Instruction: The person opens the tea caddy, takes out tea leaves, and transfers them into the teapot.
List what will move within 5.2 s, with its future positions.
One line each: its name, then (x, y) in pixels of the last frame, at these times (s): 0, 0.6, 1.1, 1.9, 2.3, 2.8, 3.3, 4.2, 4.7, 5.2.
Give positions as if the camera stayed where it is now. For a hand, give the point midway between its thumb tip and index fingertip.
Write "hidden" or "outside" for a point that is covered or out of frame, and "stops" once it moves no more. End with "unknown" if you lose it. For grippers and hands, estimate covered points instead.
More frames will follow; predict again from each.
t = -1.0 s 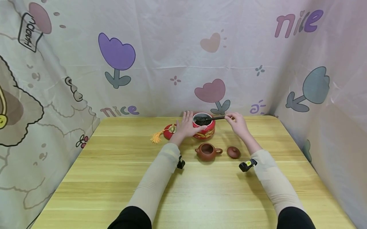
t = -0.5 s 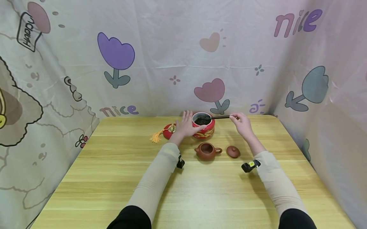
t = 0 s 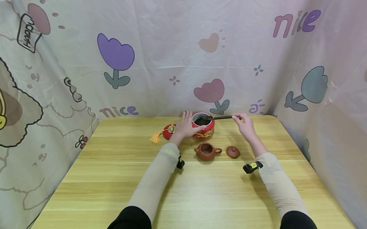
dark wooden tea scoop: (224, 117) (229, 118) (231, 124) (228, 136) (227, 140) (225, 142) (223, 140) (220, 140) (224, 135) (227, 126)
right hand: (231, 116) (240, 117) (243, 123) (241, 135) (238, 138) (237, 138) (233, 137) (229, 135) (235, 129) (240, 122)

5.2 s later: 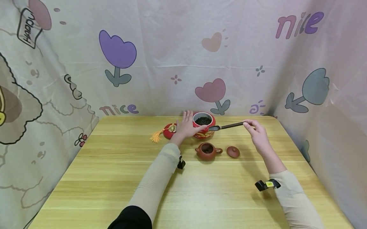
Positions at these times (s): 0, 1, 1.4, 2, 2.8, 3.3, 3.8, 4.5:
dark wooden tea scoop: (229, 126) (222, 118) (216, 117) (212, 118) (210, 120) (212, 121) (216, 120) (220, 118)
right hand: (242, 122) (232, 115) (223, 115) (214, 117) (211, 120) (216, 119) (222, 118) (227, 118)

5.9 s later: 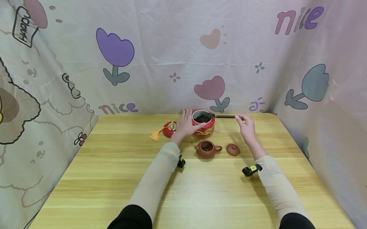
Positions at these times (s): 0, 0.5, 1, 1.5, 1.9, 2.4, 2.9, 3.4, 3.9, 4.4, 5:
dark wooden tea scoop: (224, 116) (224, 115) (227, 120) (229, 130) (228, 136) (225, 141) stops
right hand: (234, 116) (234, 114) (238, 120) (242, 130) (240, 136) (237, 140) stops

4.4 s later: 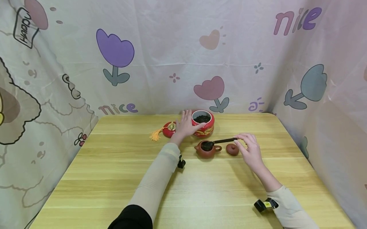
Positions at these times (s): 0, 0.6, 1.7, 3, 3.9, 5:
dark wooden tea scoop: (222, 141) (223, 142) (228, 140) (248, 132) stops
right hand: (232, 141) (234, 141) (240, 138) (253, 136) (254, 138) (250, 141)

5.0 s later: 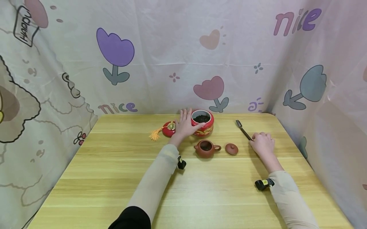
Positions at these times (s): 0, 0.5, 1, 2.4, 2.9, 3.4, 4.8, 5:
brown clay teapot lid: (232, 149) (232, 149) (232, 149) (232, 149) (232, 149) (232, 149) (230, 141) (226, 141)
left hand: (194, 115) (192, 115) (190, 119) (201, 143) (203, 146) stops
right hand: (250, 141) (249, 136) (249, 134) (233, 143) (231, 147) (231, 148) (229, 140) (225, 140)

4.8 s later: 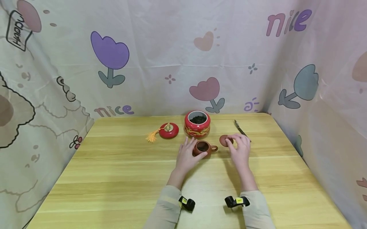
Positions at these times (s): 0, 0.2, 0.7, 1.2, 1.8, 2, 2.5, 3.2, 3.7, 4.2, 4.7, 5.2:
brown clay teapot lid: (226, 141) (222, 141) (214, 141) (208, 142) (203, 145) stops
right hand: (225, 140) (221, 140) (213, 139) (206, 140) (202, 143) (200, 143) (199, 144) (200, 144) (200, 144) (207, 141) (213, 139) (217, 132)

